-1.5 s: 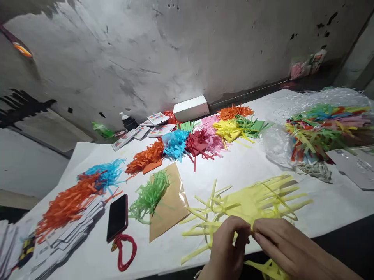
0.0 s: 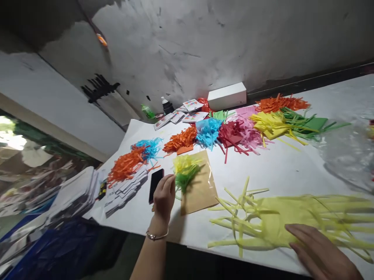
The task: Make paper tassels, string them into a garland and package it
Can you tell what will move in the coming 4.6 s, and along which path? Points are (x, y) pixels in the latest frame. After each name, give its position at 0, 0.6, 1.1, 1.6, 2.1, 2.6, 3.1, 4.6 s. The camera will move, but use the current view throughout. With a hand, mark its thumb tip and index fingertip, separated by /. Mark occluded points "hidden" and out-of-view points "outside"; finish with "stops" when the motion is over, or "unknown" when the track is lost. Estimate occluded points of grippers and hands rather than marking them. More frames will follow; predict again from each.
yellow fringed tissue sheet: (286, 220) (281, 222) (278, 225) (275, 223) (278, 229) (273, 226) (275, 234) (284, 238)
left hand: (175, 180)/(175, 177) (280, 241)/(288, 244) (263, 215)/(267, 223) (261, 211)/(266, 212) (270, 224)/(272, 232) (262, 214)/(263, 219) (268, 227)/(272, 234) (269, 226)/(277, 231)

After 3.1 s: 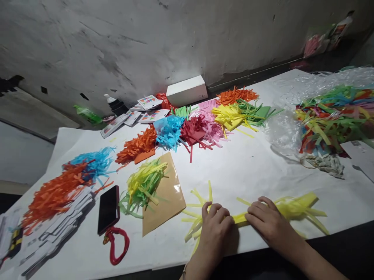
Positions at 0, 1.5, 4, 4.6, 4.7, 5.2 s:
yellow fringed tissue sheet: (240, 219) (249, 218) (315, 213) (268, 251) (264, 253) (260, 255)
left hand: (231, 217)/(234, 224) (232, 217)/(238, 219) (299, 186)/(293, 189) (253, 238)/(260, 237) (250, 241)/(257, 238) (244, 240)/(246, 238)
right hand: (254, 215)/(248, 222) (262, 212)/(257, 218) (315, 203)/(304, 209) (260, 239)/(267, 258) (259, 245)/(265, 264) (253, 243)/(250, 255)

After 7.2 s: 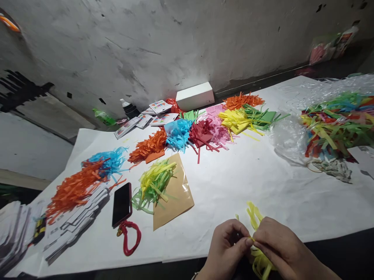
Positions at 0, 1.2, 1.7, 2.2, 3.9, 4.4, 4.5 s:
yellow fringed tissue sheet: (258, 245) (257, 210) (158, 175) stops
stack of pink fringed tissue: (218, 132) (218, 132) (218, 132) (218, 132) (220, 127) (212, 127) (212, 127)
left hand: (254, 240)/(248, 241) (238, 242)/(237, 239) (145, 195)/(148, 195) (197, 141)/(195, 140) (214, 135)/(211, 128) (209, 124)/(210, 126) (207, 123)/(208, 127)

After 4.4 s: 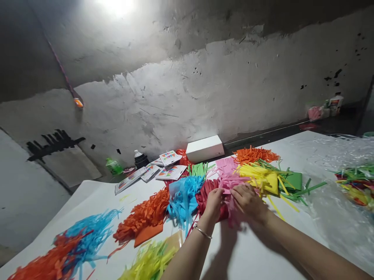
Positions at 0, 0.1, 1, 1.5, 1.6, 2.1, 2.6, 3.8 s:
stack of pink fringed tissue: (231, 193) (231, 194) outside outside outside outside outside outside
left hand: (226, 187)/(227, 189) (224, 187)/(226, 191) outside outside outside outside outside outside
right hand: (231, 198)/(230, 195) (232, 195)/(231, 195) outside outside outside outside outside outside

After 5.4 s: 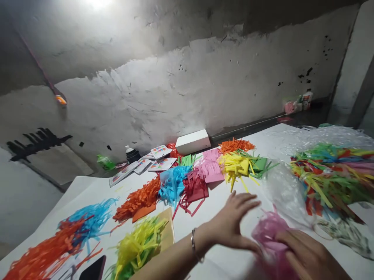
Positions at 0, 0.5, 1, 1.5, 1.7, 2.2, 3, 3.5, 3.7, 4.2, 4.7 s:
pink fringed tissue sheet: (275, 243) outside outside outside outside outside outside outside outside outside outside
left hand: (258, 248)/(256, 201) outside outside outside outside outside outside outside outside outside outside
right hand: (291, 248)/(275, 246) outside/(275, 272) outside unknown

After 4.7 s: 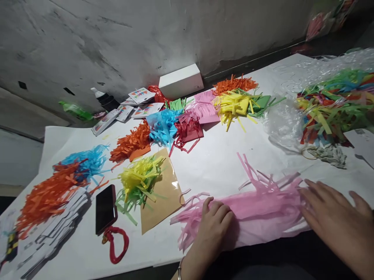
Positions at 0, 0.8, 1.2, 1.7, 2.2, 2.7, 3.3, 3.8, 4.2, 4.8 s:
pink fringed tissue sheet: (248, 208) (246, 207) (240, 207) (245, 212) (244, 206) (245, 210) (249, 210) (245, 211) (245, 211) (253, 211)
left hand: (229, 217)/(235, 218) (226, 211)/(229, 215) (226, 207)/(227, 213) (233, 218)/(238, 219) (229, 202)/(229, 208) (238, 208)/(241, 208) (230, 212)/(234, 216) (234, 213)/(240, 213) (238, 214)/(243, 216) (235, 210)/(239, 214)
right hand: (309, 200)/(301, 189) (262, 206)/(260, 213) (251, 212)/(247, 213) (258, 219)/(250, 220) (256, 196)/(256, 201) (251, 211)/(245, 213) (264, 204)/(263, 210) (252, 210)/(247, 214) (254, 213)/(248, 218) (267, 204)/(265, 212)

